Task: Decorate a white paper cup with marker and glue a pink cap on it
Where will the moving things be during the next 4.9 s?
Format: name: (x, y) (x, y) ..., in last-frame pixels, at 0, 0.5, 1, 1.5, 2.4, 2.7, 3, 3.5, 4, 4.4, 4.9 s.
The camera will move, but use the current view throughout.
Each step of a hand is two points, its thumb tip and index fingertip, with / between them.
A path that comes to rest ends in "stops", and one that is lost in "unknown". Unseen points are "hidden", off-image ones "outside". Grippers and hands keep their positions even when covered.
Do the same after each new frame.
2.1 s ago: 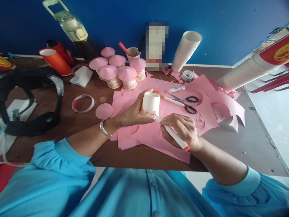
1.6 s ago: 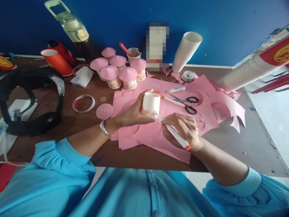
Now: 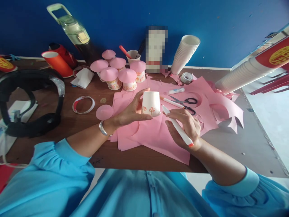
white marker with orange end: (178, 127) (172, 129) (175, 134) (172, 134) stops
left hand: (154, 119)/(152, 88) (158, 123)/(157, 96) (157, 119)/(155, 98) (157, 120)/(155, 98) (157, 120)/(156, 99) (157, 122)/(156, 98) (157, 121)/(155, 98) (158, 121)/(158, 99) stops
right hand: (167, 120)/(167, 116) (162, 124)/(159, 120) (163, 124)/(162, 125) (161, 125)/(160, 126) (161, 125)/(158, 126) (160, 126)/(157, 126) (160, 125)/(158, 126) (161, 124)/(158, 125) stops

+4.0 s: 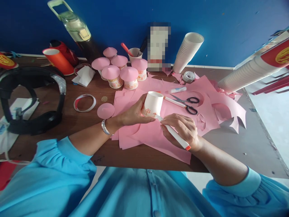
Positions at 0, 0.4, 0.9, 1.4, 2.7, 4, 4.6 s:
white marker with orange end: (173, 133) (173, 133) (174, 133) (174, 133) (174, 133) (174, 134) (180, 128)
left hand: (159, 120)/(158, 99) (158, 122)/(157, 98) (159, 121)/(160, 98) (158, 121)/(158, 98) (158, 121)/(158, 96) (159, 120)/(159, 97) (156, 116)/(156, 96)
right hand: (163, 124)/(161, 124) (162, 125)/(159, 124) (162, 123)/(161, 123) (163, 123)/(161, 125) (163, 123)/(161, 124) (164, 123)/(161, 125) (168, 121)/(167, 116)

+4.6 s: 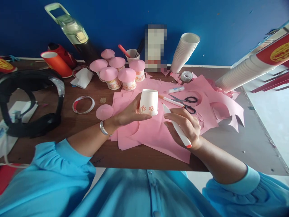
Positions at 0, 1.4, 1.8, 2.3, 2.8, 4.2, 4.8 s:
white marker with orange end: (177, 127) (173, 134) stops
left hand: (154, 116)/(154, 96) (157, 121)/(158, 102) (158, 120)/(158, 105) (158, 121)/(158, 101) stops
right hand: (166, 121)/(164, 116) (163, 125)/(159, 125) (162, 125)/(159, 125) (160, 126)/(158, 124) (162, 124)/(158, 124) stops

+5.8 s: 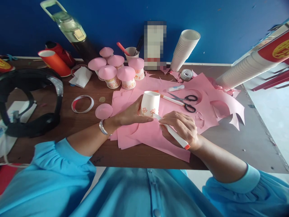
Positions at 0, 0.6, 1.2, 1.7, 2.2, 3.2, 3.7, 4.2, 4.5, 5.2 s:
white marker with orange end: (173, 132) (173, 131) (172, 133) (178, 129) (173, 126) (173, 132) stops
right hand: (162, 122)/(159, 124) (163, 121)/(160, 123) (161, 123)/(158, 124) (166, 124)/(164, 117) (164, 122)/(160, 115) (163, 123)/(161, 124) stops

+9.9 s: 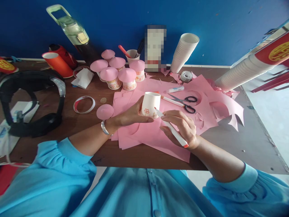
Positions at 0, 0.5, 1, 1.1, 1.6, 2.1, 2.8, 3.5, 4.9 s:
right hand: (161, 125)/(161, 119) (163, 125)/(160, 126) (162, 124)/(159, 126) (162, 124)/(159, 126) (161, 124)/(159, 124) (162, 123)/(160, 125) (163, 122)/(161, 123) (163, 124)/(159, 126) (164, 122)/(161, 125)

